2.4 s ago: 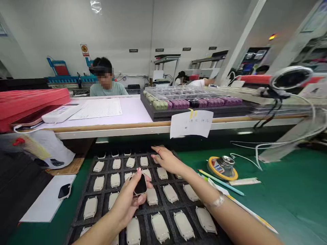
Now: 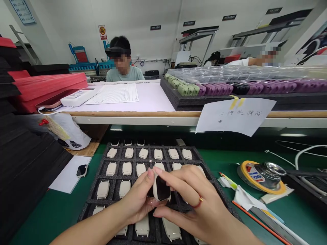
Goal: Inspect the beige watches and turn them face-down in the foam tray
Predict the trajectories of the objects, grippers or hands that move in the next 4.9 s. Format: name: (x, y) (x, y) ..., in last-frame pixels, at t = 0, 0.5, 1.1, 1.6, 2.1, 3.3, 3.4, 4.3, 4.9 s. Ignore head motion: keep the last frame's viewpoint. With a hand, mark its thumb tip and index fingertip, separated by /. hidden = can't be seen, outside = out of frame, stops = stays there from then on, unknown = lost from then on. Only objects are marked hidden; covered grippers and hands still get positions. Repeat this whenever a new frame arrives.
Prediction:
beige smartwatch: (161, 187) (159, 183) (166, 141) stops
beige smartwatch: hidden (151, 189) (162, 180) (164, 181) (163, 185) (170, 168) (171, 164) (154, 138) hidden
left hand: (153, 166)/(163, 185) (151, 163)/(163, 173) (157, 159)/(170, 171) (154, 161)/(166, 176) (151, 162)/(172, 177) (149, 156)/(151, 165) (147, 154)/(146, 163) (163, 168)/(165, 182) (166, 171)/(168, 185)
right hand: (157, 202)/(154, 176) (164, 193)/(159, 168) (178, 171)/(172, 160) (168, 180)/(167, 184) (192, 173)/(192, 173) (167, 175)/(164, 156) (170, 171)/(166, 157) (152, 138)/(151, 134) (140, 141)/(139, 137)

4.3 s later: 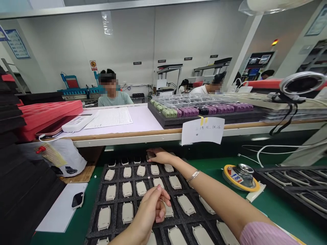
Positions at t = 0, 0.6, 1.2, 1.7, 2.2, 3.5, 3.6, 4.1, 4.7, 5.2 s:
beige smartwatch: (137, 161) (137, 159) (123, 160) (122, 163) (121, 166) (175, 189) (172, 190) (174, 192) (174, 186) (176, 189)
beige smartwatch: (125, 161) (125, 161) (123, 163) (121, 165) (118, 167) (166, 193) (163, 193) (167, 199) (166, 191) (167, 194)
beige smartwatch: (111, 163) (111, 163) (111, 163) (111, 163) (114, 168) (159, 190) (156, 192) (160, 203) (158, 191) (159, 191)
left hand: (163, 180)/(167, 196) (167, 183)/(170, 199) (173, 188)/(172, 200) unknown
right hand: (148, 155)/(147, 151) (137, 159)/(136, 155) (121, 163)/(120, 159) (109, 165)/(109, 162) (118, 174)/(116, 163) (157, 208)/(158, 161) (157, 208)/(156, 166) (166, 212)/(150, 161) (157, 205)/(157, 168) (155, 204)/(153, 170)

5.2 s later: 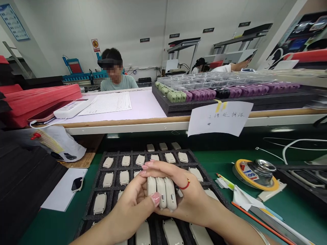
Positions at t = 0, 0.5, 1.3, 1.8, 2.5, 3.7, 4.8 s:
beige smartwatch: (170, 193) (164, 194) (168, 196) (155, 183) (147, 185) (147, 186) (152, 173)
beige smartwatch: (161, 193) (155, 194) (160, 198) (147, 188) (137, 194) (137, 195) (129, 172)
beige smartwatch: (152, 189) (146, 194) (152, 202) (138, 182) hidden hidden (125, 182)
left hand: (162, 190)/(164, 174) (173, 204)/(164, 180) (167, 203)/(174, 185) (149, 168)/(157, 170) (136, 165)/(156, 175) (137, 166)/(153, 176) (128, 156)/(133, 160)
right hand: (147, 202)/(145, 166) (149, 202)/(141, 167) (153, 210)/(147, 150) (151, 197)/(141, 162) (153, 208)/(152, 167) (164, 208)/(146, 204) (153, 180)/(151, 169)

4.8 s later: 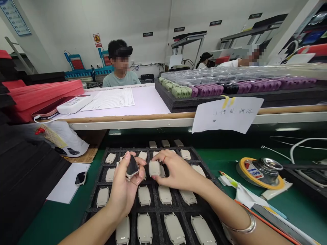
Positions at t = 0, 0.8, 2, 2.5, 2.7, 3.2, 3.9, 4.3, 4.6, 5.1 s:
beige smartwatch: (155, 169) hidden hidden hidden hidden (153, 181) hidden hidden hidden hidden
beige smartwatch: (131, 167) (153, 182) (151, 182) (156, 188) (153, 186) (154, 169) (157, 169) (160, 168) hidden hidden
beige smartwatch: (128, 176) (143, 187) (141, 188) (144, 188) (140, 190) (132, 167) (150, 177) (153, 183) (152, 183) (151, 181)
left hand: (131, 151)/(136, 156) (145, 159)/(159, 173) (140, 160)/(158, 170) (147, 164)/(155, 176) (142, 161)/(154, 175) (135, 150)/(137, 157) (144, 157)/(157, 169) (146, 159)/(167, 176) (144, 159)/(166, 174) (143, 157)/(162, 173)
right hand: (155, 176)/(153, 165) (159, 182)/(163, 181) (167, 198)/(150, 196) (150, 202)/(148, 170) (152, 199)/(152, 172) (155, 176)/(152, 163) (154, 183)/(159, 185) (189, 154)/(191, 162) (176, 162)/(176, 157) (167, 195)/(152, 194)

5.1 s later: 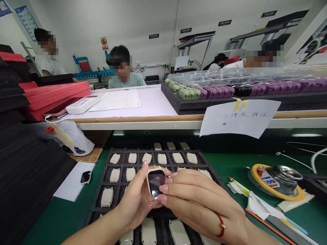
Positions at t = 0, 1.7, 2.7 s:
beige smartwatch: hidden (152, 183) (117, 149)
beige smartwatch: hidden (154, 180) (131, 148)
beige smartwatch: hidden (150, 179) (132, 141)
left hand: (148, 159)/(168, 176) outside (183, 236)/(186, 236)
right hand: (173, 199)/(158, 197) (155, 184)/(149, 172) (133, 144)/(133, 140)

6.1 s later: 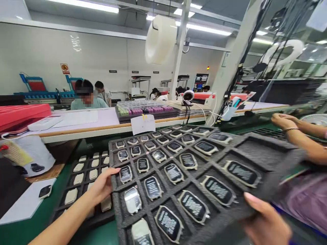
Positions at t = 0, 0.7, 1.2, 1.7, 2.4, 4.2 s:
black foam tray of watches with lit screens: (184, 178) (110, 182) (109, 180) (111, 177) (116, 171) (114, 172)
beige smartwatch with lit screen: (220, 137) (144, 162) (146, 162) (147, 162) (153, 173) (151, 169)
left hand: (121, 171)/(121, 169) (74, 166)/(75, 165) (73, 166)/(74, 164) unknown
right hand: (240, 195)/(230, 177) (152, 207)/(150, 207) (149, 168)/(141, 159) (151, 168)/(145, 160) (148, 195)/(140, 178) (152, 194)/(148, 174)

